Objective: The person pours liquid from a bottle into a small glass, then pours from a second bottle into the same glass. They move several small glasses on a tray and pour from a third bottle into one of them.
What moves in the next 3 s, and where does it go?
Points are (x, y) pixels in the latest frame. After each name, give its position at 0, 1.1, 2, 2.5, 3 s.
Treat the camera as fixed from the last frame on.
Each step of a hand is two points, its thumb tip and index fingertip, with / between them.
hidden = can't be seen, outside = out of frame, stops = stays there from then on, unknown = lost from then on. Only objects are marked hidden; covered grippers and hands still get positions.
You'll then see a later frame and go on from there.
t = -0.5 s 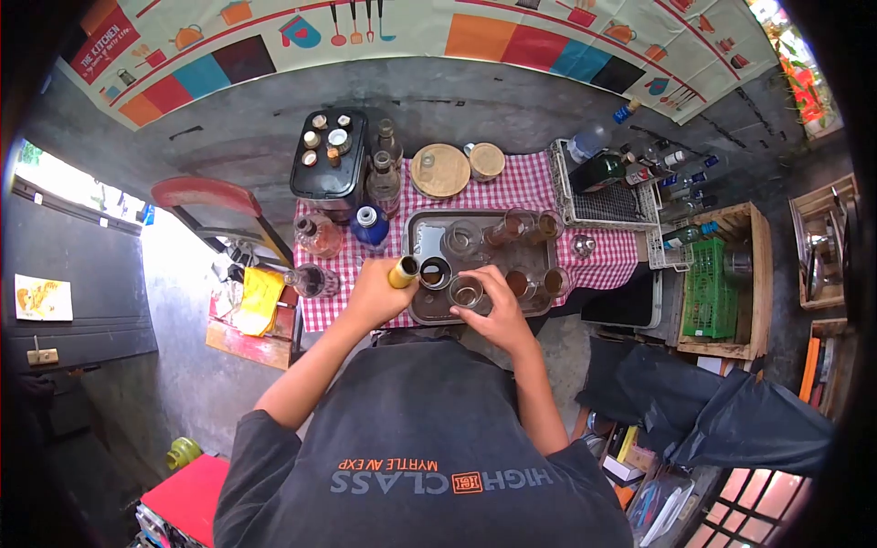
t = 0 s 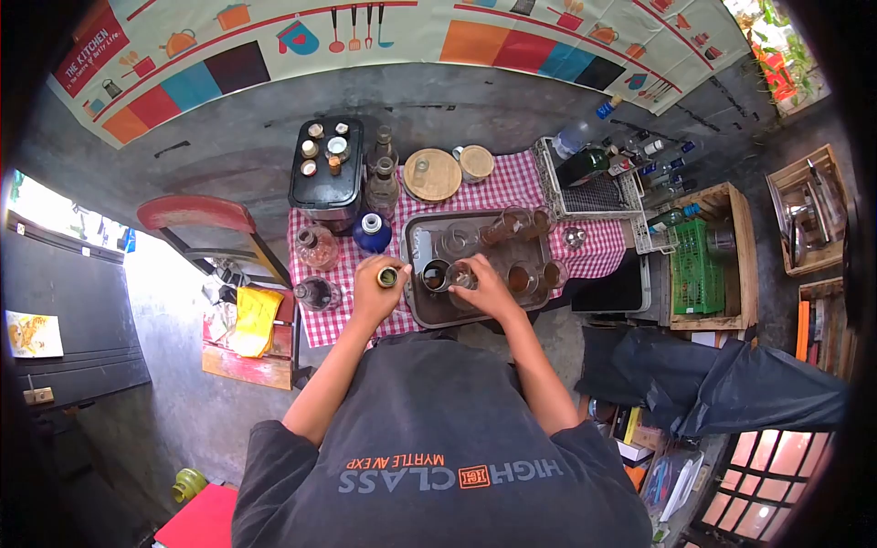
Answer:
gold-necked bottle: (385, 279) (374, 266) stops
small clear glass: (462, 277) (459, 298) stops
left hand: (408, 270)/(401, 270) (389, 265)/(384, 246) stops
right hand: (453, 289)/(458, 263) (435, 288)/(445, 268) stops

